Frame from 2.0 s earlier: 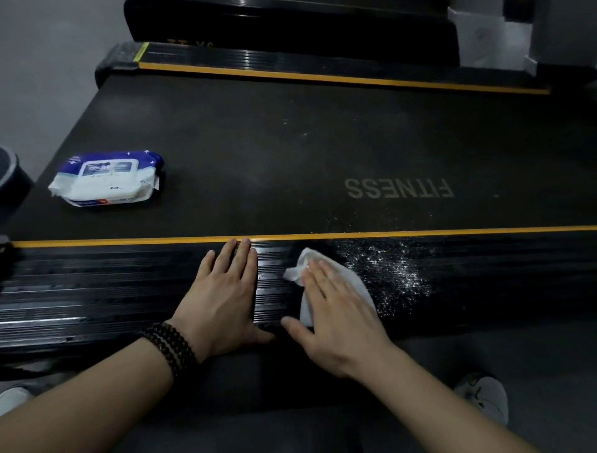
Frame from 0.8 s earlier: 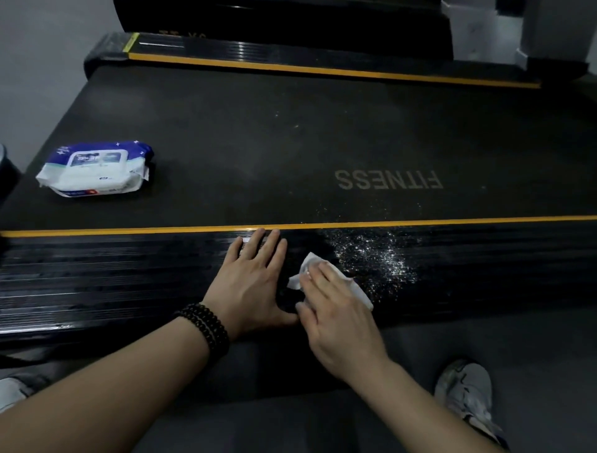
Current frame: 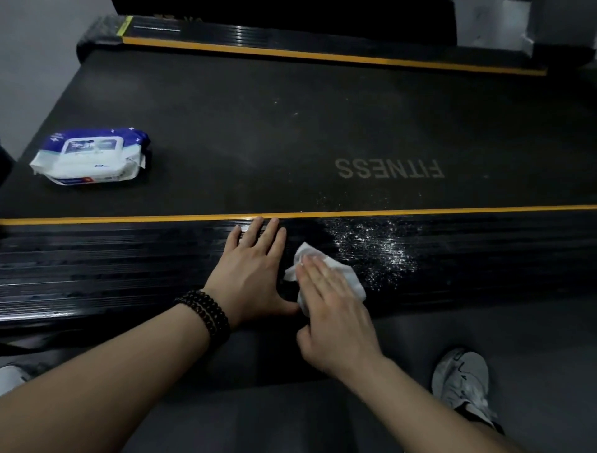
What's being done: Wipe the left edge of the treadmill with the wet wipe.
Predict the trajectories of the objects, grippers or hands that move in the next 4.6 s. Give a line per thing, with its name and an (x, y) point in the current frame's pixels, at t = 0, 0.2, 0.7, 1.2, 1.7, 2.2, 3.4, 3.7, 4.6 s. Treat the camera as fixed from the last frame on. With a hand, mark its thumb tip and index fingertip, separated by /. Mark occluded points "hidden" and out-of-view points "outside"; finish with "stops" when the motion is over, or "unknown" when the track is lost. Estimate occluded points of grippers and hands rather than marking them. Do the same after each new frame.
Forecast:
white wet wipe: (326, 276) (335, 281) (331, 270) (329, 269) (321, 280) (320, 282) (334, 233) (317, 233) (332, 244)
left hand: (308, 301)/(283, 222) (308, 302)/(283, 222) (307, 301)/(283, 222) (308, 302)/(283, 222) (308, 303)/(282, 222) (307, 303)/(282, 222) (316, 305)/(288, 219) (312, 303)/(287, 220) (324, 297)/(301, 215)
right hand: (309, 327)/(302, 263) (328, 336)/(313, 269) (314, 316)/(307, 249) (308, 312)/(302, 242) (309, 343)/(296, 268) (318, 345)/(299, 271) (329, 234)/(338, 194) (297, 245)/(311, 207) (314, 269)/(319, 224)

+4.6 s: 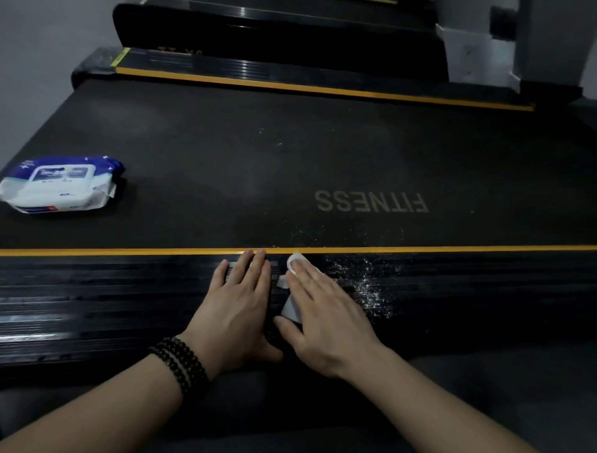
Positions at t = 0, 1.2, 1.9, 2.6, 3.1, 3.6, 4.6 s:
white wet wipe: (298, 287) (323, 282) (326, 274) (327, 290) (358, 305) (352, 319) (357, 315)
left hand: (289, 344)/(269, 252) (290, 350)/(270, 252) (292, 350)/(269, 252) (293, 354)/(283, 256) (315, 340)/(291, 259) (320, 346)/(290, 259) (321, 347)/(289, 257)
right hand: (275, 315)/(287, 262) (286, 314)/(298, 258) (292, 295)/(309, 246) (314, 306)/(314, 261) (306, 335)/(318, 277) (296, 371)/(308, 297) (298, 360)/(318, 285)

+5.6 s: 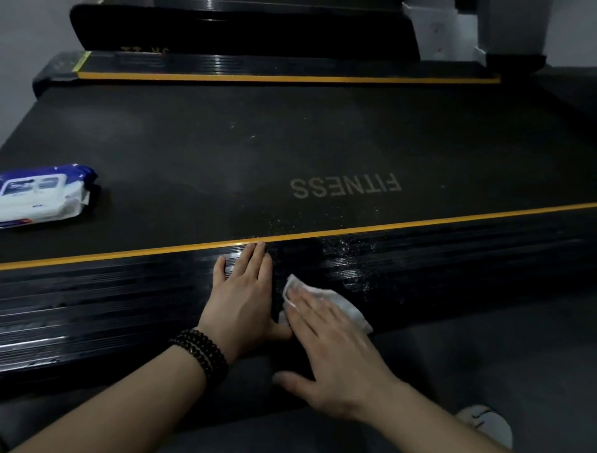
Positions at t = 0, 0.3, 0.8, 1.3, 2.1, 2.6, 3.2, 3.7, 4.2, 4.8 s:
white wet wipe: (326, 306) (325, 295) (333, 300) (361, 303) (341, 308) (352, 307) (340, 290) (335, 308) (331, 310) (340, 297)
left hand: (302, 321)/(267, 246) (302, 325)/(268, 246) (303, 328)/(269, 245) (332, 322)/(286, 248) stops
right hand: (273, 372)/(286, 291) (268, 344)/(284, 272) (322, 353)/(295, 288) (366, 341)/(364, 278) (351, 368)/(331, 293) (360, 357)/(344, 291) (339, 333)/(329, 266) (351, 355)/(324, 288) (345, 356)/(319, 287) (336, 335)/(327, 270)

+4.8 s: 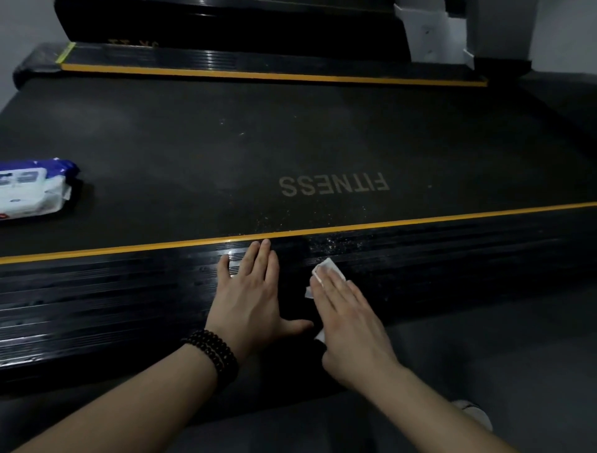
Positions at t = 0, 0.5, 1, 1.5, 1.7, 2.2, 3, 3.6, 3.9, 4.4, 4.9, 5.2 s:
white wet wipe: (326, 294) (326, 298) (326, 298) (341, 301) (342, 273) (338, 265) (338, 263) (318, 257) (324, 256) (319, 257) (323, 263) (339, 264)
left hand: (315, 318)/(272, 245) (314, 318)/(271, 245) (318, 320)/(273, 248) (331, 322)/(298, 242) (332, 317)/(296, 241) (329, 314)/(296, 247) (331, 319)/(292, 254) (325, 318)/(290, 251) (330, 318)/(289, 250) (329, 315)/(292, 242) (327, 315)/(292, 243) (333, 314)/(292, 242)
right hand: (321, 332)/(313, 267) (320, 336)/(312, 273) (317, 334)/(310, 270) (338, 301)/(340, 252) (333, 267)/(338, 228) (320, 292)/(326, 240) (324, 287)/(324, 241) (301, 287)/(300, 242) (312, 270)/(312, 230) (304, 275)/(306, 232) (310, 288)/(309, 242) (330, 284)/(325, 240)

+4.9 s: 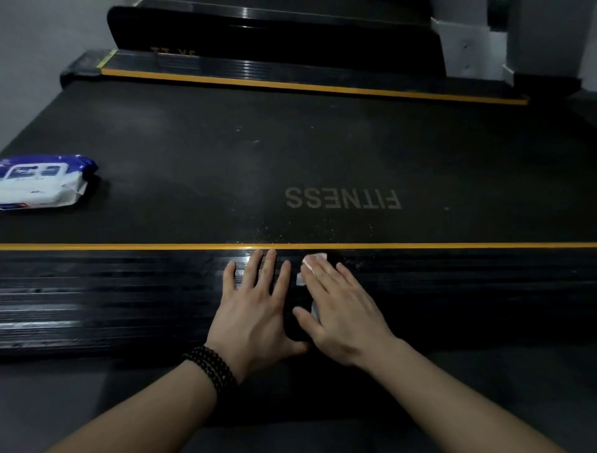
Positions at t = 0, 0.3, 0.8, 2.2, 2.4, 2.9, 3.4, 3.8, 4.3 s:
white wet wipe: (313, 282) (329, 285) (366, 276) (351, 274) (333, 267) (379, 282) (379, 276) (364, 276) (404, 309)
left hand: (312, 338)/(286, 256) (318, 338)/(286, 256) (351, 338)/(316, 254) (353, 335)/(316, 255) (350, 335)/(319, 253) (351, 335)/(314, 254) stops
right hand: (295, 307)/(302, 258) (315, 305)/(320, 257) (351, 283)/(370, 239) (336, 288)/(344, 246) (321, 294)/(319, 251) (365, 308)/(371, 260) (358, 287)/(373, 246) (344, 296)/(355, 252) (376, 333)/(402, 279)

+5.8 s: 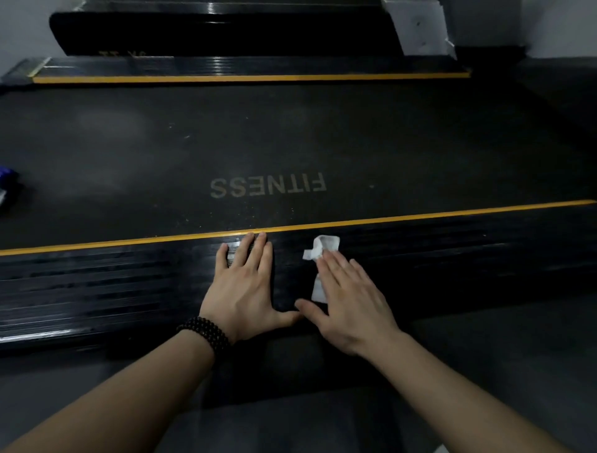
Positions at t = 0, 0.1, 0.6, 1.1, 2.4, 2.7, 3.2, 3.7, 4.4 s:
white wet wipe: (322, 265) (308, 262) (306, 269) (306, 266) (357, 274) (423, 231) (345, 240) (356, 237) (388, 220)
left hand: (306, 307)/(268, 237) (304, 307)/(268, 239) (307, 309)/(268, 236) (307, 310)/(267, 239) (305, 308)/(269, 236) (332, 306)/(292, 231) (345, 298)/(305, 231) (348, 299)/(305, 230) (351, 305)/(304, 230)
right hand: (299, 299)/(321, 250) (282, 301)/(305, 249) (284, 318)/(301, 262) (284, 312)/(301, 256) (360, 277)/(354, 246) (437, 228)/(426, 215) (324, 273)/(326, 236) (328, 275)/(330, 234) (352, 242)/(365, 211)

